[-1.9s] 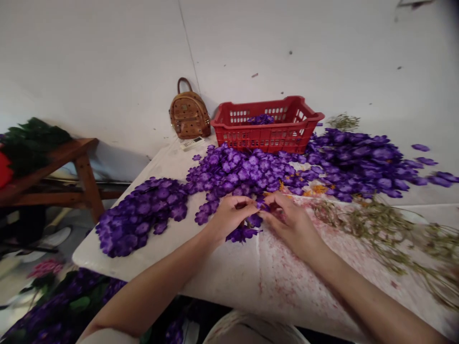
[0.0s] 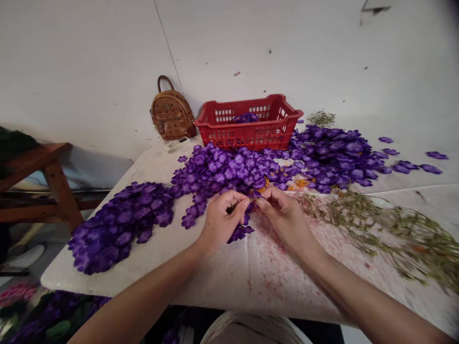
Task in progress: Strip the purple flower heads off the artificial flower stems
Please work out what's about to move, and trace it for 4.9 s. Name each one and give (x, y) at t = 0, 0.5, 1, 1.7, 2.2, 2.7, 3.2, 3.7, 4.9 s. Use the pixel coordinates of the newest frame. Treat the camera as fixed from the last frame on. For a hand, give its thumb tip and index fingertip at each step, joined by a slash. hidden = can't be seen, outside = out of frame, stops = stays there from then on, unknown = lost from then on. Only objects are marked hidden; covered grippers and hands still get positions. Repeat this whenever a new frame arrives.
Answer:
artificial stem sprig with purple flowers: (242, 225) (217, 226) (190, 215) (195, 200) (174, 212) (192, 202) (191, 205) (198, 222) (116, 218)
left hand: (249, 199)/(248, 207) (232, 198)/(231, 204) (191, 196)/(203, 200) (207, 177)/(213, 176) (182, 187)/(187, 185) (200, 177)/(204, 169) (204, 184)/(207, 187) (206, 206)/(205, 203) (134, 183)/(131, 183)
right hand: (259, 199)/(262, 208) (262, 197)/(268, 207) (246, 217)/(253, 219) (252, 207)/(261, 214) (256, 205)/(263, 213) stops

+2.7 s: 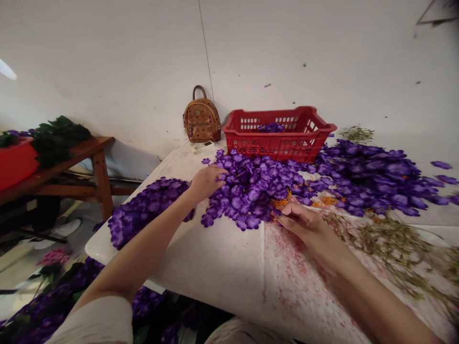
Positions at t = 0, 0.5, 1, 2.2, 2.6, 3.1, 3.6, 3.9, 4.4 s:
artificial stem sprig with purple flowers: (212, 203) (212, 206) (217, 223) (151, 206) (240, 220) (244, 221) (250, 225) (251, 228) (253, 228)
purple fabric flower head: hidden hidden hidden (172, 179) (258, 207) (268, 211) (270, 209) stops
left hand: (222, 180)/(227, 173) (226, 187)/(228, 191) (227, 208)/(225, 206) (169, 178)/(165, 178) (253, 205)/(250, 206) (259, 206)/(256, 209) (271, 210)/(260, 218) (273, 207)/(267, 217) (275, 211)/(265, 218)
right hand: (278, 214)/(285, 225) (280, 214)/(288, 226) (280, 214)/(286, 223) (280, 214)/(286, 223) (270, 211)/(274, 217) (277, 209)/(281, 217) (278, 210)/(284, 219) stops

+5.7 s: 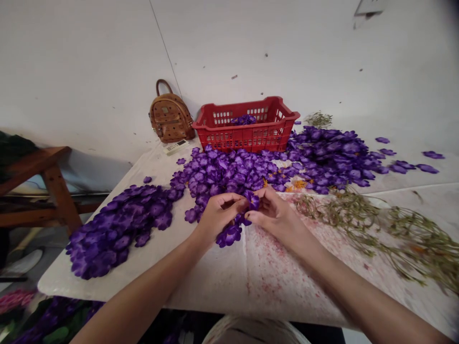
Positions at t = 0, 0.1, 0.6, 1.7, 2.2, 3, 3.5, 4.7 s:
artificial stem sprig with purple flowers: (235, 226) (235, 226) (242, 219) (243, 221) (236, 209) (235, 217) (239, 222) (232, 213)
left hand: (252, 203)/(247, 209) (252, 203)/(248, 208) (244, 197)/(245, 193) (247, 208)/(253, 211) (237, 196)/(236, 194) (241, 197)/(237, 194) (241, 196)/(232, 186) unknown
right hand: (246, 210)/(253, 205) (245, 213)/(253, 206) (263, 197)/(268, 206) (253, 204)/(261, 213) (249, 198)/(249, 203) (242, 213)/(246, 211) (248, 207)/(250, 214) (245, 218)/(245, 230)

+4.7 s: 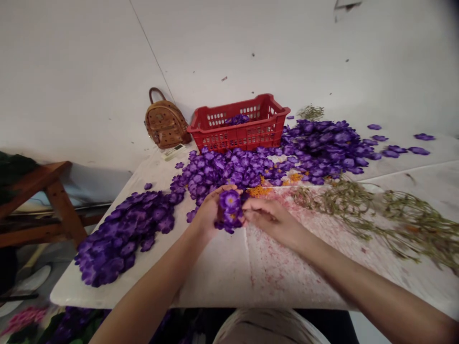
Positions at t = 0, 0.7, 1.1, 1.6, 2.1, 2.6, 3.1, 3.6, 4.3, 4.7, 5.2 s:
artificial stem sprig with purple flowers: (230, 210) (236, 223) (237, 223) (240, 225) (239, 227) (240, 227) (237, 227) (228, 228) (225, 227) (228, 227) (231, 236)
right hand: (243, 214)/(244, 225) (278, 197)/(270, 199) (265, 209)/(261, 211) (256, 204)/(256, 208) (254, 201)/(256, 206) (253, 201)/(259, 205) (257, 202)/(256, 209) (255, 205)/(260, 210) (254, 211)/(251, 217) (253, 209)/(251, 214) (257, 201)/(258, 206)

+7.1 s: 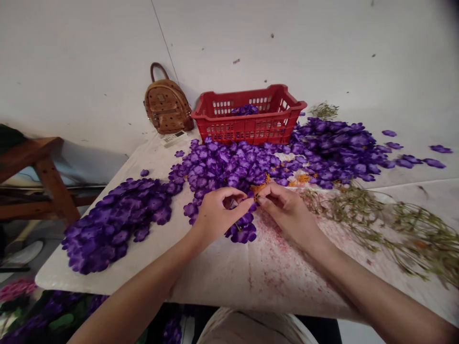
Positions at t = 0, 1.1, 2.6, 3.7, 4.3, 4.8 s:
artificial stem sprig with purple flowers: (242, 226) (246, 224) (239, 229) (234, 238) (233, 230) (232, 229)
left hand: (248, 198)/(247, 200) (251, 200)/(253, 200) (252, 202)/(249, 208) (245, 231)/(242, 227) (248, 207)/(244, 215) (249, 205)/(244, 211)

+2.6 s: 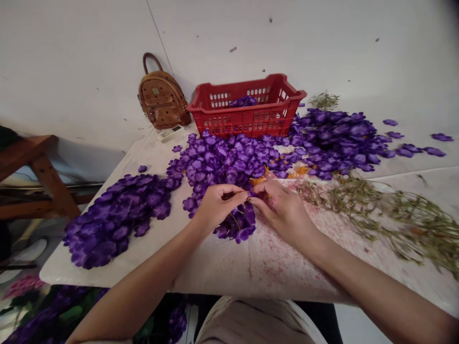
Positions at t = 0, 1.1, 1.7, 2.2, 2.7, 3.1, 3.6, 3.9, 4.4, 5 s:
artificial stem sprig with purple flowers: (238, 222) (234, 231) (233, 223) (231, 222) (238, 222) (238, 222) (238, 221) (239, 222) (241, 219) (243, 215)
left hand: (250, 195)/(248, 201) (244, 224)/(242, 220) (246, 201)/(243, 208) (247, 198)/(243, 205) (252, 199)/(248, 199) (252, 196)/(245, 203) (250, 195)/(248, 200) (251, 197)/(248, 203) (248, 189)/(248, 200) (250, 191)/(249, 195)
right hand: (251, 199)/(253, 199) (257, 193)/(262, 202) (251, 201)/(261, 207) (253, 198)/(263, 204) (257, 198)/(266, 204) (262, 192)/(268, 198) (257, 193)/(265, 199) (258, 192)/(266, 200) (257, 193)/(266, 199) (262, 184)/(262, 194)

